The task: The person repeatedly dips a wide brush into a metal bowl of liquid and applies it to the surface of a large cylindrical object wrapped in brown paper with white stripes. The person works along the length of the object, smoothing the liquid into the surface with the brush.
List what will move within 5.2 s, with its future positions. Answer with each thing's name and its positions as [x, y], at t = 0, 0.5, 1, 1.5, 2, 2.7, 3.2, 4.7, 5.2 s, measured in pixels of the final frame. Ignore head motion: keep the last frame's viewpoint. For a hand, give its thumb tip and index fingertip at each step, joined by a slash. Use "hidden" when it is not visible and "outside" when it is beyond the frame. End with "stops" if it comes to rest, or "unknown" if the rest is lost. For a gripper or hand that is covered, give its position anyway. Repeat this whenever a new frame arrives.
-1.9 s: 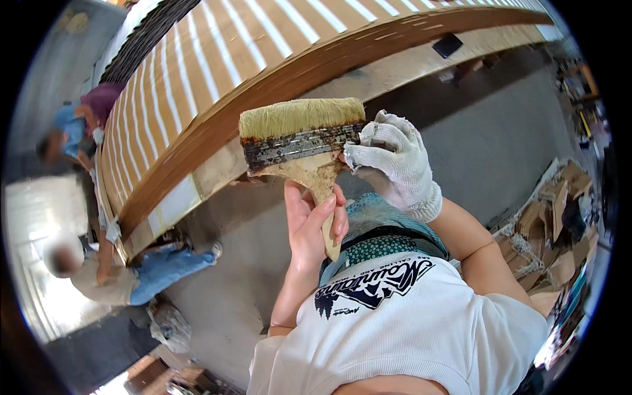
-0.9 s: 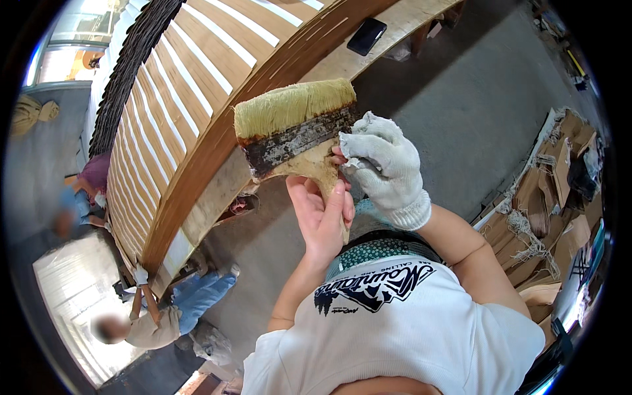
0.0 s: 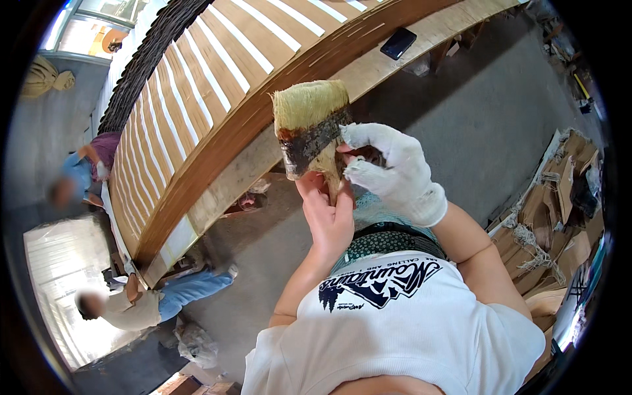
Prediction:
wide wooden-handled brush: [315, 143] [283, 159] [285, 172] [254, 179] [282, 182] [251, 189] [256, 191] [278, 174] [277, 174]
left hand: [342, 181]/[318, 169] [321, 195]/[296, 181] [324, 202]/[298, 189] [302, 204]/[269, 191] [318, 207]/[283, 194] [302, 213]/[268, 200] [308, 217]/[271, 201] [319, 208]/[291, 195] [319, 208]/[285, 186]
right hand: [355, 164]/[346, 136] [354, 155]/[353, 133] [335, 171]/[330, 146] [345, 148]/[344, 126] [326, 169]/[316, 145] [339, 147]/[333, 128] [329, 177]/[315, 157] [318, 197]/[311, 180] [333, 169]/[329, 152]

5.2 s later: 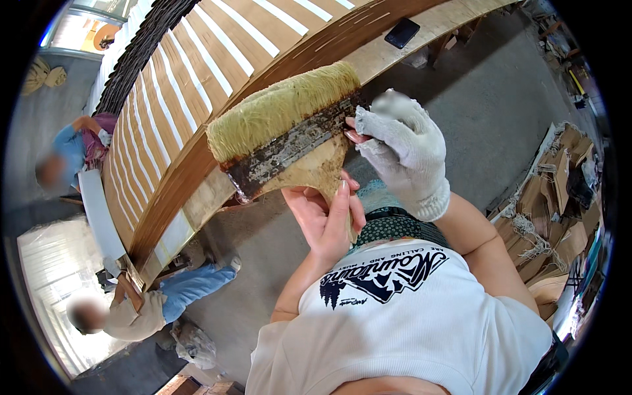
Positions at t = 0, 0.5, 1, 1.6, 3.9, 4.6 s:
wide wooden-handled brush: [296, 149] [297, 162] [287, 167] [292, 183] [213, 211] [214, 203]
left hand: [343, 186]/[305, 162] [344, 188]/[313, 172] [336, 196]/[295, 175] [336, 200]/[296, 184] [245, 216]/[233, 217] [242, 214]/[234, 215]
right hand: [361, 142]/[360, 121] [352, 150]/[353, 121] [361, 151]/[360, 127] [337, 157]/[337, 131] [400, 138]/[394, 110] [392, 136]/[392, 137]

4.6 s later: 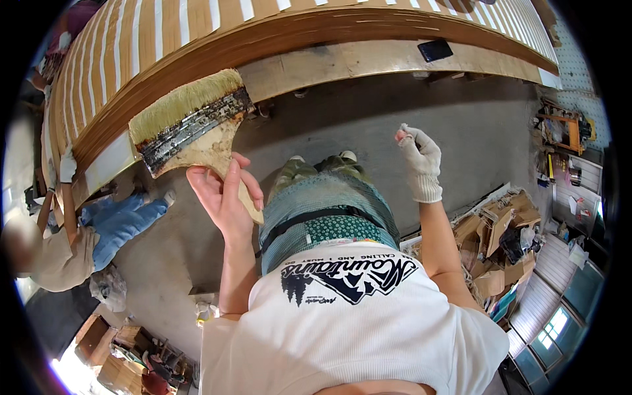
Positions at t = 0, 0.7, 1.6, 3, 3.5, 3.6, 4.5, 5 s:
wide wooden-handled brush: [197, 135] [325, 59] outside outside outside outside [139, 10] outside
left hand: [230, 159]/[217, 157] [331, 96]/[323, 92] outside [212, 174]/[233, 182] [168, 177]/[161, 171] [160, 170]/[149, 162] [140, 112]/[138, 92] [145, 117]/[144, 104]
right hand: [400, 135]/[398, 135] [345, 103]/[337, 72] outside outside outside outside [143, 8]/outside outside

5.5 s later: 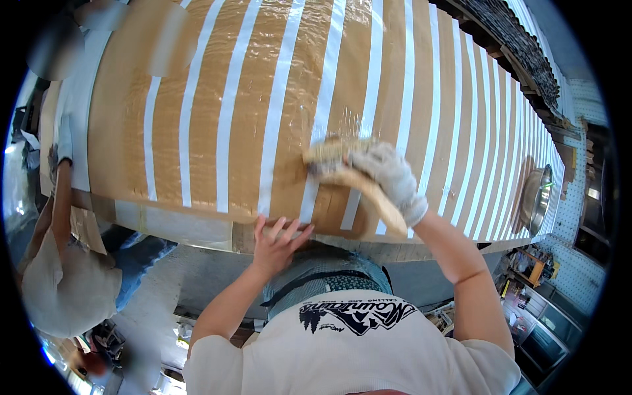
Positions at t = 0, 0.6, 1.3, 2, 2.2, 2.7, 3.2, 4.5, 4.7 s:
wide wooden-handled brush: [345, 170] [328, 225] [378, 144] [394, 3] [397, 52] [385, 207] [386, 204] outside outside
left hand: [291, 246]/[311, 229] [263, 223]/[253, 203] [314, 222]/[262, 211] [310, 237]/[258, 222] [309, 230]/[258, 216] [312, 217]/[259, 206] [315, 219]/[264, 207] [316, 236]/[262, 221] [317, 236]/[264, 225]
right hand: [358, 167]/[350, 150] [339, 218]/[336, 206] [390, 153]/[398, 137] [403, 4]/outside [404, 60]/[405, 47] [393, 213]/[389, 201] [392, 212]/[394, 201] outside outside

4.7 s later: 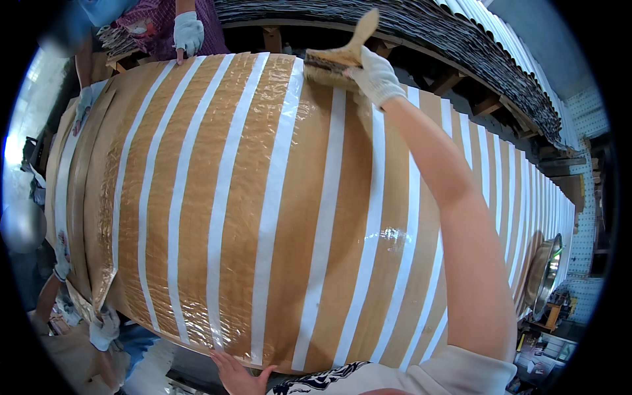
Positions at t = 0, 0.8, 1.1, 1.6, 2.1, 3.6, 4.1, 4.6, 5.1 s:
wide wooden-handled brush: [338, 61] [230, 61] [386, 87] [232, 89] [458, 183] [420, 300] [264, 313] [239, 328] [416, 338]
left hand: [276, 366]/[227, 350] [277, 362]/[229, 350] [275, 362]/[228, 350] [277, 362]/[225, 348] [280, 358]/[226, 344] [259, 364]/[235, 344] [211, 352]/[204, 337] [214, 354]/[211, 340] [209, 350]/[207, 337]
right hand: [346, 70]/[355, 55] [233, 43]/[245, 49] [377, 77]/[383, 79] [233, 100]/[250, 91] [452, 161]/[458, 163] [421, 291]/[433, 281] [262, 325]/[280, 309] [239, 339]/[258, 325] [406, 343]/[417, 339]

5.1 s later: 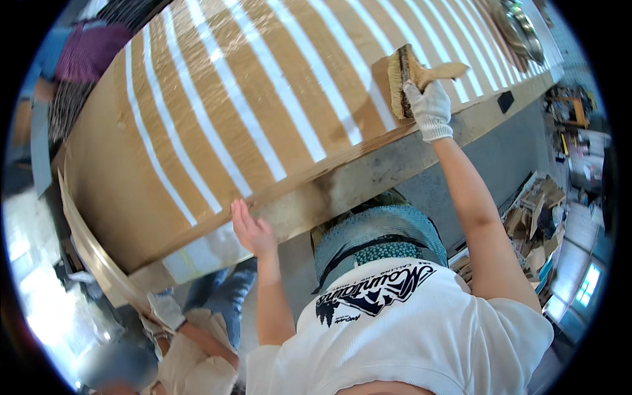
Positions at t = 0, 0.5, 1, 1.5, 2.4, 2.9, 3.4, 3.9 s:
wide wooden-handled brush: [411, 79] [456, 61] [540, 39] [519, 29] [437, 8] outside outside [376, 70]
left hand: [254, 221]/[242, 201] [355, 168]/[358, 161] [466, 113]/[466, 110] [474, 124]/[468, 119] [401, 151]/[394, 127] [388, 178]/[387, 150] [390, 190]/[389, 164] [390, 174]/[394, 141]
right hand: [404, 84]/[416, 83] [456, 67]/[460, 57] [541, 42]/[537, 42] [521, 29]/[518, 30] [451, 6]/[440, 2] outside outside [390, 73]/[372, 64]

